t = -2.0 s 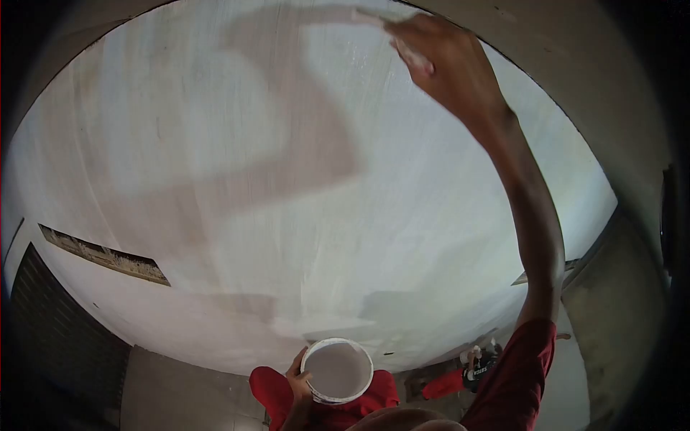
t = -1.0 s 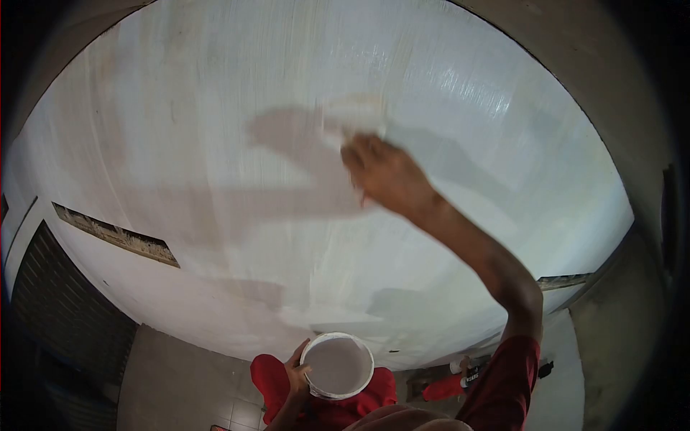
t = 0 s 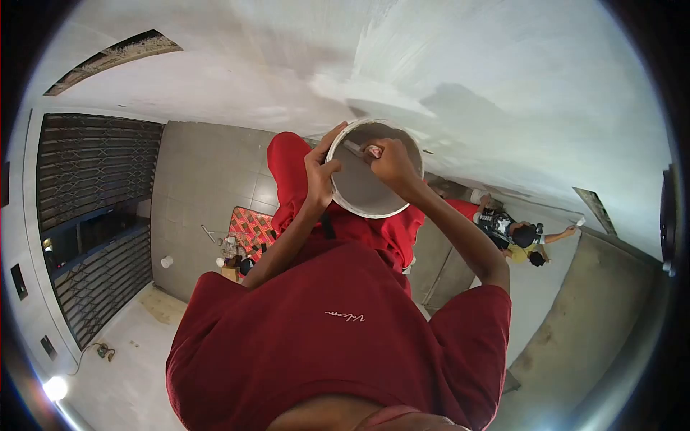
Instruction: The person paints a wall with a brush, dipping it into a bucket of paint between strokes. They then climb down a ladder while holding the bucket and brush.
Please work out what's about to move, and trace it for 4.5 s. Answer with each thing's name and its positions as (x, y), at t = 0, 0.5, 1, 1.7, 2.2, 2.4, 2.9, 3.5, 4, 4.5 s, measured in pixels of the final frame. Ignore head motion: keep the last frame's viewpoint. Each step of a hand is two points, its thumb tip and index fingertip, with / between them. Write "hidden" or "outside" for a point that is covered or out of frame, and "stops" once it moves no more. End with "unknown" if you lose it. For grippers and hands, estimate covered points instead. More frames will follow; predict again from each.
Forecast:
wide paintbrush: (361, 151) (429, 169) (548, 100) hidden hidden hidden hidden hidden hidden hidden
right hand: (368, 158)/(365, 149) (456, 173)/(460, 173) (564, 138)/(568, 117) unknown

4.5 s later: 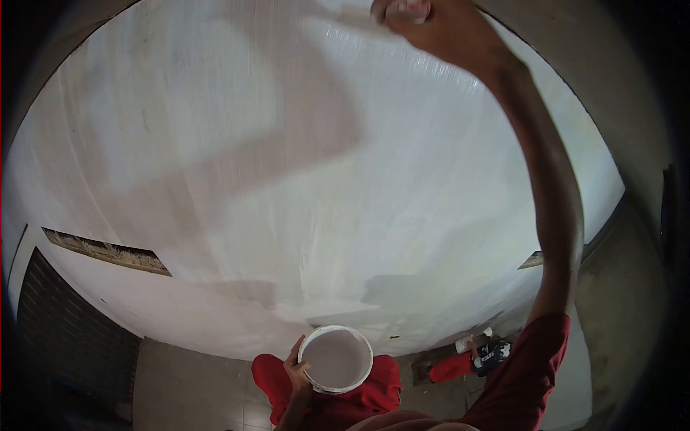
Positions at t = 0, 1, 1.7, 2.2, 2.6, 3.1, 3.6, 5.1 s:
wide paintbrush: (388, 11) (380, 10) (343, 170) (408, 31) (343, 236) (377, 4) (347, 204) (349, 221)
right hand: (392, 21)/(385, 14) (402, 41)/(385, 26) (357, 207)/(348, 202) (412, 20)/(396, 15) (358, 263)/(357, 261) (381, 9)/(364, 2) (358, 224)/(349, 223) (356, 237)/(355, 239)

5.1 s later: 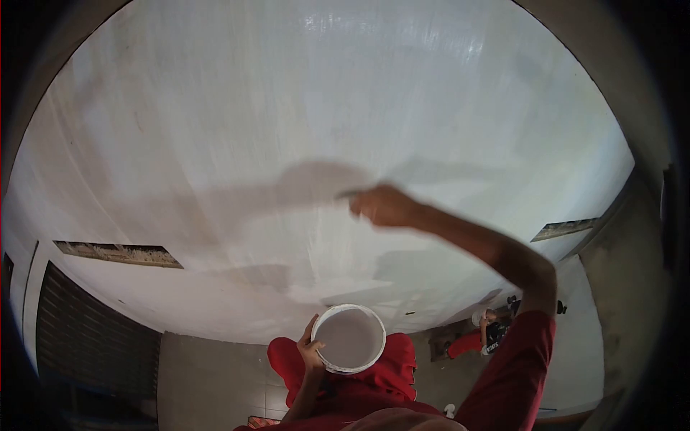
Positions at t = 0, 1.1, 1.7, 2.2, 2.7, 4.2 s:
wide paintbrush: (353, 195) hidden (350, 270) (350, 253) (350, 236) hidden

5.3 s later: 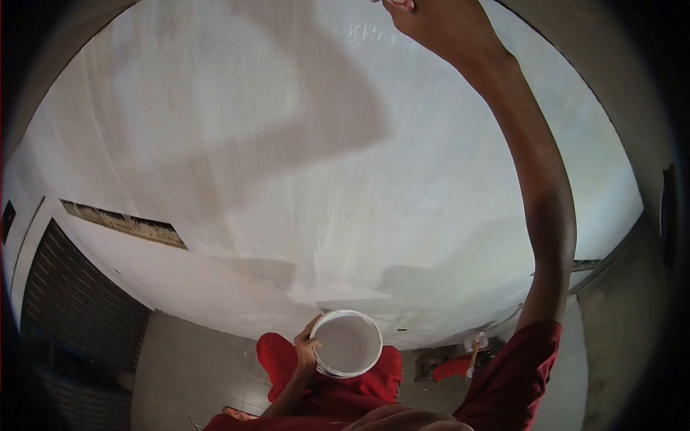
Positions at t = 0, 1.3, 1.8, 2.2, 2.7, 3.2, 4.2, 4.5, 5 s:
wide paintbrush: (401, 4) (344, 229) (364, 327) (334, 333) (364, 333) (381, 333) (363, 181) (365, 192) (352, 234)
right hand: outside/(392, 0) (349, 258)/(351, 255) (373, 330)/(370, 327) (339, 333)/(336, 334) (386, 329)/(386, 326) (394, 335)/(393, 330) (358, 226)/(359, 221) (368, 234)/(368, 231) (354, 266)/(355, 263)

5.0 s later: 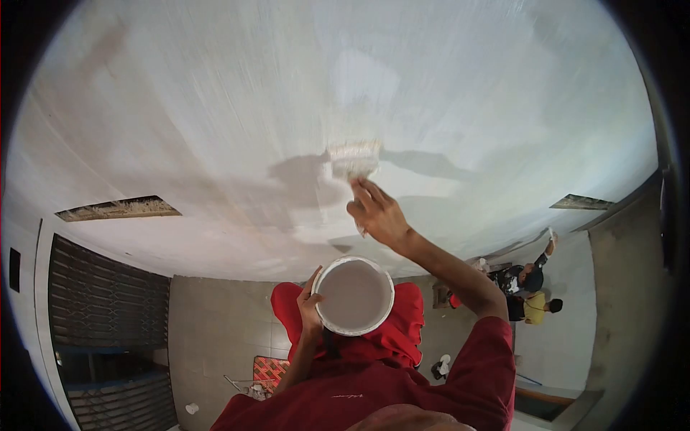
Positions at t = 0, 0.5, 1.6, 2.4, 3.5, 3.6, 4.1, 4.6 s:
wide paintbrush: (354, 168) (395, 20) (370, 63) (408, 29) (351, 170) (350, 187) (393, 45) (356, 184)
right hand: (361, 207)/(361, 204) (393, 89)/(394, 83) (368, 118)/(370, 121) (401, 22)/(407, 18) (353, 216)/(356, 207) (352, 230)/(353, 221) (390, 109)/(394, 106) (366, 214)/(362, 210)

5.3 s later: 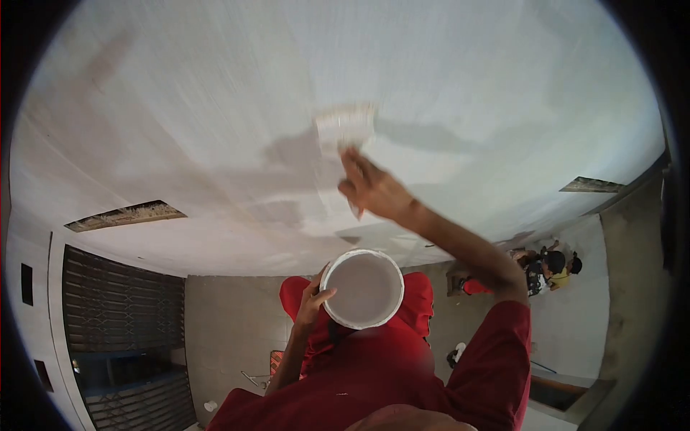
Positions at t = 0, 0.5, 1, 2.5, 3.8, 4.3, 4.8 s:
wide paintbrush: (347, 136) outside (364, 50) (359, 148) (357, 155) (389, 99) (369, 187)
right hand: (353, 188)/(355, 177) (413, 69)/(389, 50) (364, 116)/(372, 108) (370, 181)/(361, 176) (354, 200)/(358, 194) (399, 157)/(394, 152) (374, 225)/(375, 220)

